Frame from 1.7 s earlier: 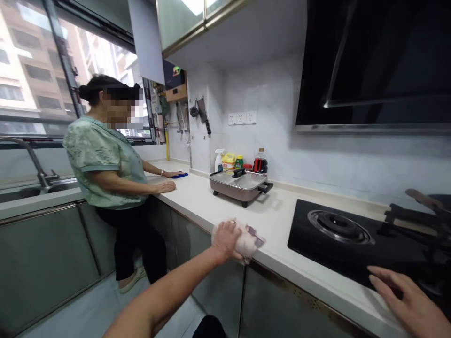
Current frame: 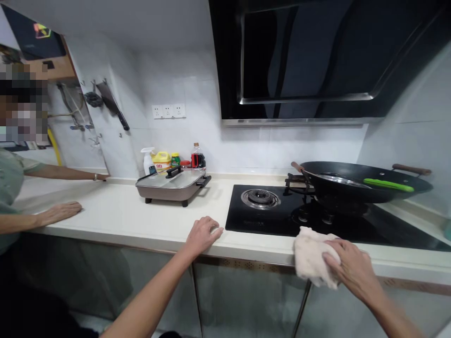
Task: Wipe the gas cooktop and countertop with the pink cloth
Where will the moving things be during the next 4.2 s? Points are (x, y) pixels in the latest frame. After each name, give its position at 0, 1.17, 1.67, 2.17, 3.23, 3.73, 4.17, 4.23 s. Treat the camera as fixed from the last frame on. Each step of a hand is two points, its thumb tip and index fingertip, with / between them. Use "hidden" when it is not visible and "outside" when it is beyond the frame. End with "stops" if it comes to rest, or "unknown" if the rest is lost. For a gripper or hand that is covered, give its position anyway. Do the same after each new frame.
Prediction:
pink cloth: (316, 256) (288, 228) (346, 237) (393, 247) (281, 197) (281, 207) (238, 218) (237, 223)
left hand: (220, 228)/(218, 229) (219, 227)/(217, 232) (219, 228)/(217, 232) (220, 228)/(217, 230) (219, 228)/(218, 232) (219, 229)/(218, 232) (215, 222)/(215, 223) (214, 221)/(214, 222)
right hand: (324, 253)/(320, 245) (278, 225)/(278, 219) (341, 232)/(341, 225) (383, 239)/(389, 240) (284, 200)/(282, 191) (277, 210)/(279, 205) (228, 224)/(227, 213) (226, 229)/(224, 216)

